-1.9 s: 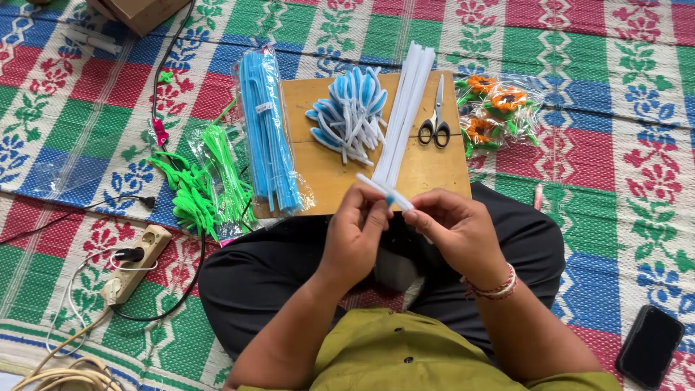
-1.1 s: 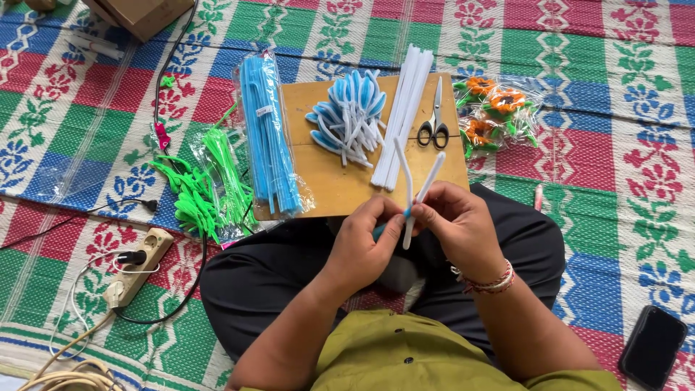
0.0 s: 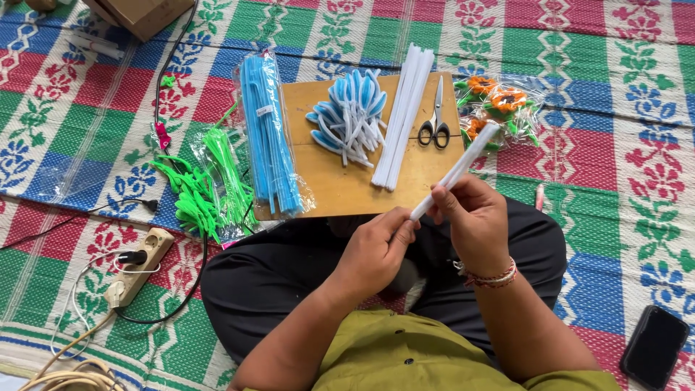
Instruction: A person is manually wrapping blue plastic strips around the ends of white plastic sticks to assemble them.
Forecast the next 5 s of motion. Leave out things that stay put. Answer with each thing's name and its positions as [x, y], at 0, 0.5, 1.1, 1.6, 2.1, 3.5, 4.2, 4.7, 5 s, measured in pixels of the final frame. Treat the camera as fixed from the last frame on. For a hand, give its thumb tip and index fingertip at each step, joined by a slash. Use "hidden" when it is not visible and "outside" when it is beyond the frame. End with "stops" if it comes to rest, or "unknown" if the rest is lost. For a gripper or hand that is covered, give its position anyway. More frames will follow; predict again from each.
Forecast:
blue and white pipe cleaner petal: [418, 213] [408, 219] [410, 230] [413, 232] [409, 223] [414, 231] [408, 218] [395, 225] [400, 218]
left hand: [411, 222]/[418, 229] [401, 224]/[406, 245] [402, 226]/[410, 231] [412, 238]/[408, 245] [410, 233]/[407, 237] [414, 235]/[410, 244] [407, 223]/[409, 227] [405, 231]/[403, 216] [328, 187]/[313, 167]
right hand: [435, 187]/[434, 191] [408, 228]/[407, 209] [419, 222]/[414, 216] [421, 224]/[417, 220] [410, 219]/[421, 227] [418, 231]/[423, 238] [413, 219]/[414, 215] [411, 224]/[409, 224] [430, 208]/[424, 206]

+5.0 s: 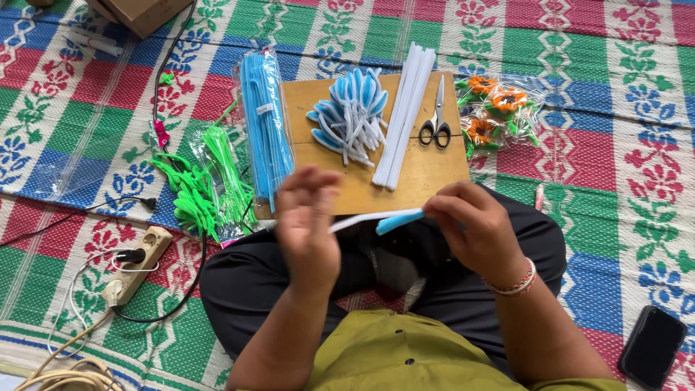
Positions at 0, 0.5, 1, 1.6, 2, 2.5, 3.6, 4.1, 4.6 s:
blue and white pipe cleaner petal: [402, 218] [408, 227] [397, 209] [385, 220] [387, 216] [400, 211] [407, 230] [403, 207] [410, 217]
left hand: [330, 187]/[315, 166] [412, 233]/[425, 198] [399, 201]/[416, 203] [380, 195]/[393, 204] [387, 198]/[395, 204] [396, 213]/[394, 208] [403, 232]/[406, 239] [402, 213]/[413, 223] [412, 221]/[422, 234]
right hand: [432, 209]/[426, 206] [424, 207]/[414, 215] [410, 208]/[409, 202] [390, 220]/[392, 218] [391, 227]/[383, 232] [416, 214]/[411, 217] [418, 221]/[411, 227] [417, 219]/[421, 212] [415, 216]/[419, 218]

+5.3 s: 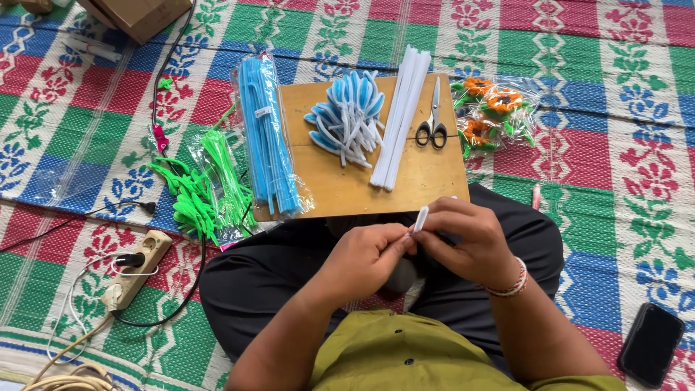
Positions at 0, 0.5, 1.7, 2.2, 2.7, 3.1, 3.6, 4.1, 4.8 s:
blue and white pipe cleaner petal: [414, 228] [404, 222] [398, 233] [396, 223] [387, 230] [402, 228] [391, 221] [398, 223] [392, 226]
left hand: [407, 239]/[411, 257] [402, 232]/[398, 250] [405, 228]/[409, 239] [400, 223]/[398, 234] [398, 229]/[405, 231] [403, 227]/[410, 228] [393, 223]/[396, 220] [396, 225]/[404, 222] [384, 227]/[387, 234]
right hand: [415, 231]/[417, 234] [413, 225]/[407, 220] [409, 229]/[411, 225] [419, 210]/[425, 195] [414, 225]/[408, 219] [418, 222]/[416, 222] [423, 232]/[430, 182] [424, 223]/[427, 244] [423, 229]/[415, 228]

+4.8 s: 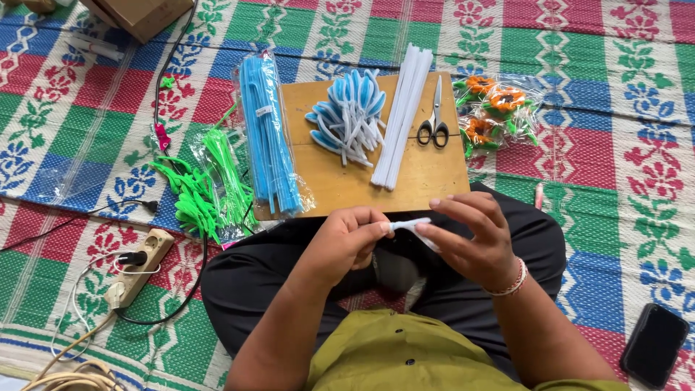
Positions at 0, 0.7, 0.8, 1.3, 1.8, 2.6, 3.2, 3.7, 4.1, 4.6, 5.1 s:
blue and white pipe cleaner petal: [393, 226] [417, 220] [408, 217] [398, 222] [386, 233] [386, 208] [393, 216] [394, 213] [395, 214] [390, 214] [400, 241]
left hand: [385, 227]/[388, 233] [410, 219]/[419, 213] [403, 222]/[405, 216] [389, 223]/[402, 220] [394, 242]/[390, 226] [382, 211]/[381, 204] [388, 215]/[389, 203] [386, 214]/[392, 216] [391, 220]/[394, 218] [384, 209]/[385, 214] [394, 248]/[396, 251]
right hand: [425, 228]/[417, 228] [435, 201]/[449, 232] [437, 202]/[428, 219] [424, 222]/[424, 219] [403, 233]/[406, 238] [401, 223]/[399, 218] [399, 220]/[397, 223] [401, 214]/[401, 215] [403, 213]/[402, 217] [404, 228]/[401, 234] [419, 235]/[427, 250]

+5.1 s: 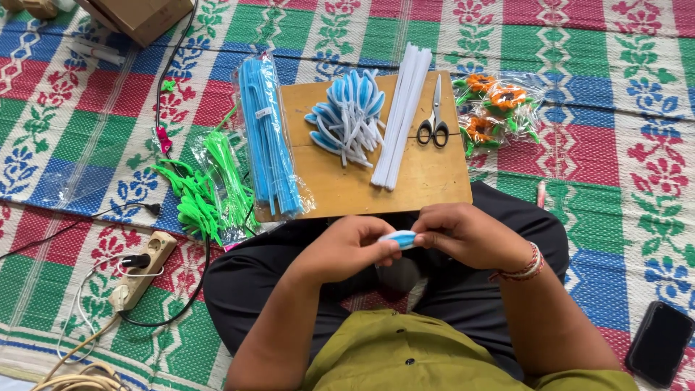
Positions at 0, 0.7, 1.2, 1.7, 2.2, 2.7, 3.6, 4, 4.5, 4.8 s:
blue and white pipe cleaner petal: [401, 239] [409, 263] [402, 242] [366, 105] hidden hidden hidden hidden hidden hidden
white pipe cleaner: hidden hidden hidden hidden hidden hidden [413, 126] [417, 128] [367, 175] [354, 211]
left hand: [394, 247]/[397, 249] [404, 275]/[394, 289] [399, 247]/[401, 262] [380, 176]/[370, 173] [381, 176]/[362, 152] [398, 198]/[389, 175] [400, 200]/[388, 171] [400, 201]/[388, 167] [363, 169]/[358, 152] [303, 145]/[324, 137]
right hand: [419, 233]/[427, 248] [422, 256]/[431, 266] [409, 240]/[411, 244] [370, 113]/[373, 102] [400, 140]/[411, 144] [404, 153]/[405, 161] [402, 154]/[402, 159] [405, 160]/[412, 160] [397, 204]/[380, 198] [391, 252]/[374, 253]

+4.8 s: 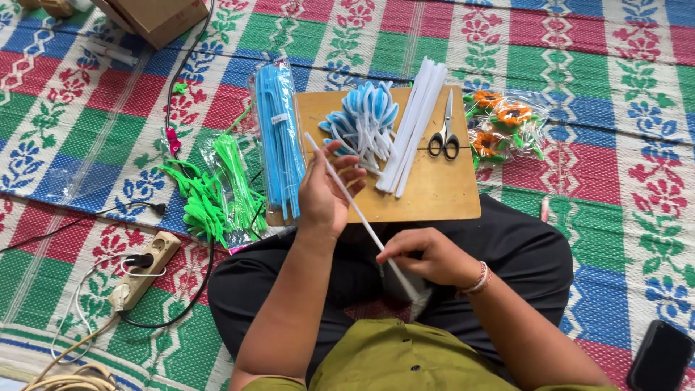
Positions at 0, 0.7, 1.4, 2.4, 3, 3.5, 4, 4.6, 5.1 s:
white pipe cleaner: [362, 217] [402, 226] [402, 226] [376, 206] [386, 222] [379, 217] [395, 222] [410, 210] [409, 212]
left hand: [314, 151]/[334, 144] [386, 181]/[392, 177] [390, 192]/[395, 187] [343, 177]/[358, 181] [344, 181]/[355, 196] [351, 176]/[361, 176] [384, 186]/[385, 182] [408, 204]/[426, 195] [412, 208]/[430, 205]
right hand: [397, 260]/[381, 260] [407, 218]/[413, 199] [408, 220]/[409, 201] [403, 237]/[402, 234] [417, 248]/[424, 234] [412, 259]/[409, 242] [403, 256]/[397, 256] [411, 217]/[408, 219] [406, 219]/[409, 222]

